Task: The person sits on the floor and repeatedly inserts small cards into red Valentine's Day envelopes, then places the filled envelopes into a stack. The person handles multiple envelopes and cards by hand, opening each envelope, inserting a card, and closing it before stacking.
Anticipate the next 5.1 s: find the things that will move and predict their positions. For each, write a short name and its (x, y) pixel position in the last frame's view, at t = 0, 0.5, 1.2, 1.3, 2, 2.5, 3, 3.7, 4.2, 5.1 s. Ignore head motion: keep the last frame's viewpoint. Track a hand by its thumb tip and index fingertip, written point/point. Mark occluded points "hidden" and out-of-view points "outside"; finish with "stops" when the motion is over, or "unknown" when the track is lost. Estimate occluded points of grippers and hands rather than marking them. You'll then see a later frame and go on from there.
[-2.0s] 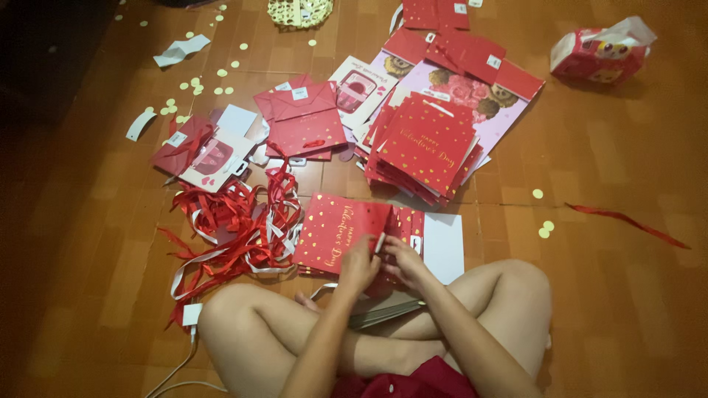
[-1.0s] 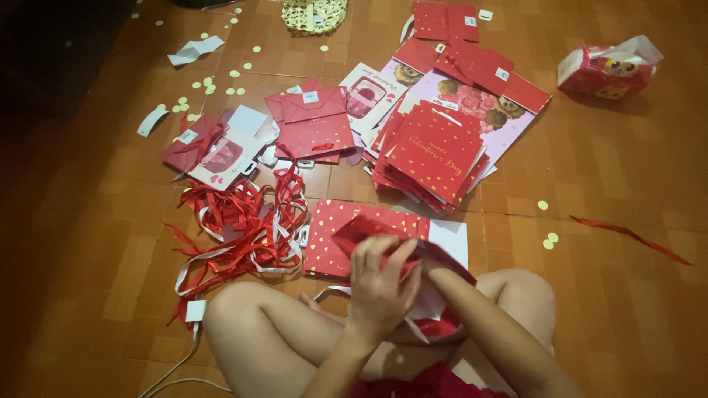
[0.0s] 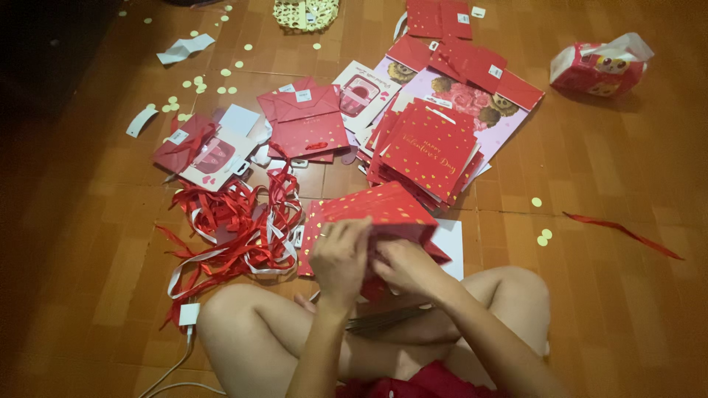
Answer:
red Valentine's gift bag with gold hearts: (382, 227) (370, 222) (377, 237) (377, 233) (375, 233) (370, 233) (375, 234) (384, 241) (388, 239) (407, 235)
gray cardboard insert card: hidden hidden hidden hidden hidden (383, 303) (380, 310) (392, 230) (385, 236) hidden
left hand: (366, 229)/(367, 218) (335, 232)/(333, 225) (343, 233)/(346, 210) (355, 232)/(345, 210) (350, 238)/(335, 208) (342, 237)/(329, 204) (345, 239)/(335, 205) (360, 252)/(354, 210) (346, 239)/(337, 207) (369, 261)/(361, 219)
right hand: (374, 263)/(371, 253) (397, 314)/(391, 303) (395, 317)/(388, 304) (396, 315)/(388, 303) (392, 304)/(387, 293) (411, 289)/(417, 289) (408, 303)/(406, 300) (430, 236)/(431, 232) (431, 250)/(421, 236) (387, 216)/(384, 204)

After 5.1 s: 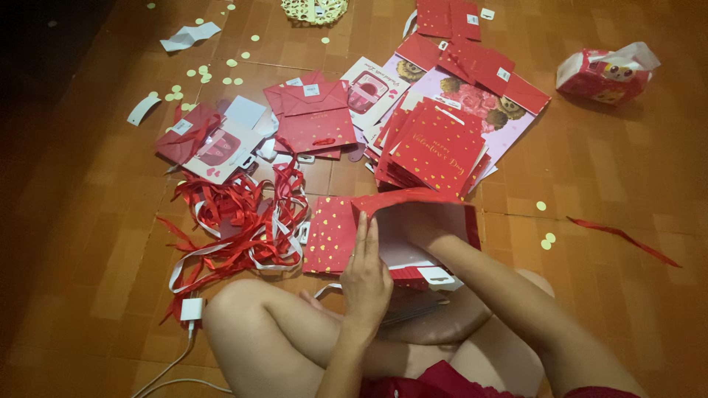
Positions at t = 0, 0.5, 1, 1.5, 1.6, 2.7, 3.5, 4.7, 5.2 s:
red Valentine's gift bag with gold hearts: (412, 234) (418, 242) (397, 216) (393, 238) (393, 240) (392, 223) (403, 206) stops
left hand: (375, 260)/(369, 217) (377, 269)/(375, 223) (366, 231)/(344, 204) (381, 255)/(336, 203) (381, 258)/(342, 207) (372, 244)/(363, 231) (366, 240)/(344, 216) (363, 237)/(365, 231) (355, 239)/(356, 229)
right hand: (391, 214)/(387, 203) (371, 239)/(367, 224) (435, 243)/(462, 191) (416, 239)/(426, 211) (415, 245)/(421, 220) (417, 239)/(417, 229) (425, 229)/(418, 227) (425, 230)/(435, 216) (458, 209)/(452, 192)

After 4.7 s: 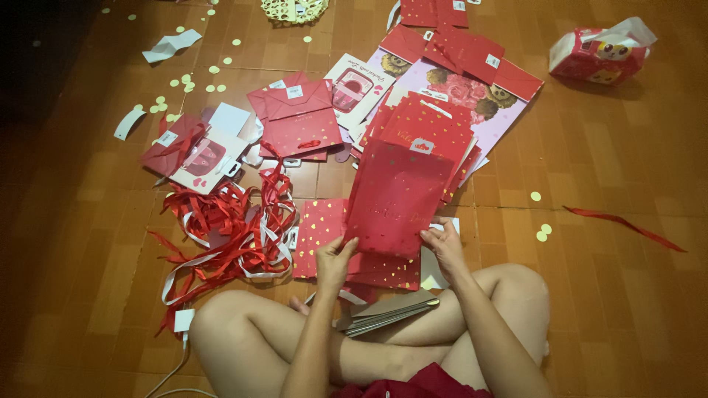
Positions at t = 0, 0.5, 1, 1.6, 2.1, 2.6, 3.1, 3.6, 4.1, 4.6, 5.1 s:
red Valentine's gift bag with gold hearts: (398, 201) (398, 203) (399, 253) (401, 263) (405, 260) (407, 257) (405, 257) (425, 259) (392, 219) (392, 230) (378, 220)
left hand: (356, 237)/(359, 231) (348, 240)/(348, 230) (347, 244)/(351, 241) (340, 237)/(350, 225) (344, 237)/(346, 212) (342, 236)/(334, 208) (341, 230)/(346, 211) (370, 261)/(373, 242) (329, 230)/(327, 224) (361, 244)/(343, 224) (348, 237)/(351, 235)
right hand: (419, 227)/(429, 211) (448, 206)/(441, 189) (426, 254)/(408, 244) (390, 259)/(375, 252) (384, 248)/(369, 244) (387, 244)/(370, 243) (390, 241)/(372, 241) (449, 246)/(424, 247) (467, 200)/(462, 180) (412, 232)/(413, 220) (407, 238)/(409, 224)

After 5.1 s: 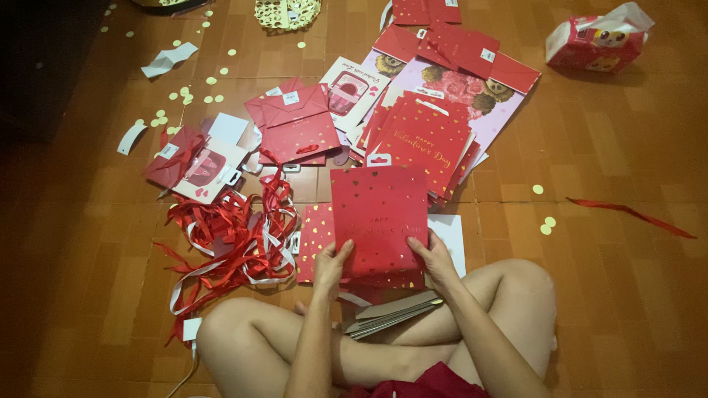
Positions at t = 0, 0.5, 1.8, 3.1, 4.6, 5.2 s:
red Valentine's gift bag with gold hearts: (379, 221) (371, 220) (429, 151) stops
red Valentine's gift bag with gold hearts: (326, 241) (326, 241) (352, 233) (391, 236) (366, 252) (360, 240)
stack of cardboard insert cards: (393, 314) (393, 314) (393, 314) (393, 314) (393, 314) (373, 322)
left hand: (352, 239)/(355, 237) (355, 242)/(354, 238) (396, 248)/(381, 223) (416, 283)/(395, 260) (352, 243)/(354, 226) (345, 249)/(353, 226)
right hand: (411, 237)/(412, 223) (407, 242)/(406, 227) (384, 237)/(392, 219) (389, 237)/(388, 239) (375, 267)/(370, 257) (406, 319)/(398, 306)

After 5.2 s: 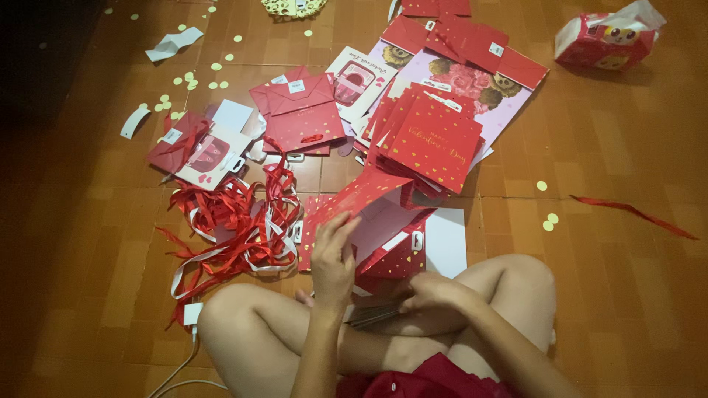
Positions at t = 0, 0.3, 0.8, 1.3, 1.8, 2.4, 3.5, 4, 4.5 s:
red Valentine's gift bag with gold hearts: (371, 221) (389, 235) (387, 224) (382, 225) (384, 227) (379, 226) (380, 225) (384, 230) (411, 227)
gray cardboard insert card: hidden hidden hidden hidden (390, 287) (387, 296) (386, 242) (379, 256) hidden
stack of cardboard insert cards: (374, 311) (376, 309) (385, 305) (388, 304) (389, 306) (379, 308) (385, 293) stops
left hand: (347, 239)/(356, 216) (352, 247)/(371, 222) (361, 248)/(362, 214) (354, 249)/(357, 212) (354, 251)/(359, 214) (343, 248)/(348, 208) (355, 250)/(347, 220) (347, 252)/(339, 208) (372, 262)/(372, 225)
right hand: (405, 311)/(397, 298) (404, 308)/(395, 293) (395, 281)/(389, 272) (398, 284)/(396, 283) (398, 281)/(396, 275) (427, 286)/(411, 278) (441, 247)/(423, 234) (415, 274)/(405, 261) (409, 223)/(407, 220)

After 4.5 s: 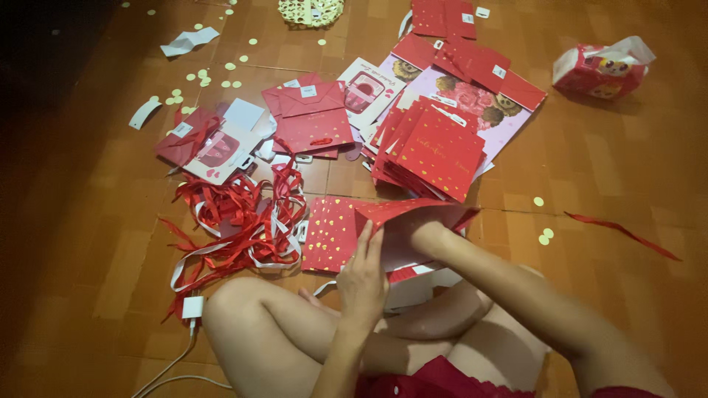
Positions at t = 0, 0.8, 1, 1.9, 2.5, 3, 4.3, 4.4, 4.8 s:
red Valentine's gift bag with gold hearts: (412, 234) (416, 238) (418, 241) (391, 230) (382, 221) (439, 163) (436, 148) stops
red Valentine's gift bag with gold hearts: (332, 233) (332, 233) (332, 233) (332, 233) (332, 233) (332, 233) (363, 237) stops
left hand: (374, 265)/(376, 228) (376, 267)/(373, 228) (377, 270)/(377, 230) (380, 244)/(334, 193) (364, 246)/(349, 229) (363, 255)/(355, 240) (387, 271)/(385, 259) (387, 274)/(382, 255) (394, 267)/(372, 234)
right hand: (408, 232)/(406, 228) (385, 238)/(378, 230) (378, 243)/(370, 233) (416, 240)/(440, 192) (402, 243)/(408, 221) (456, 208)/(460, 196) (401, 239)/(409, 225) (396, 238)/(405, 224) (389, 238)/(393, 219)

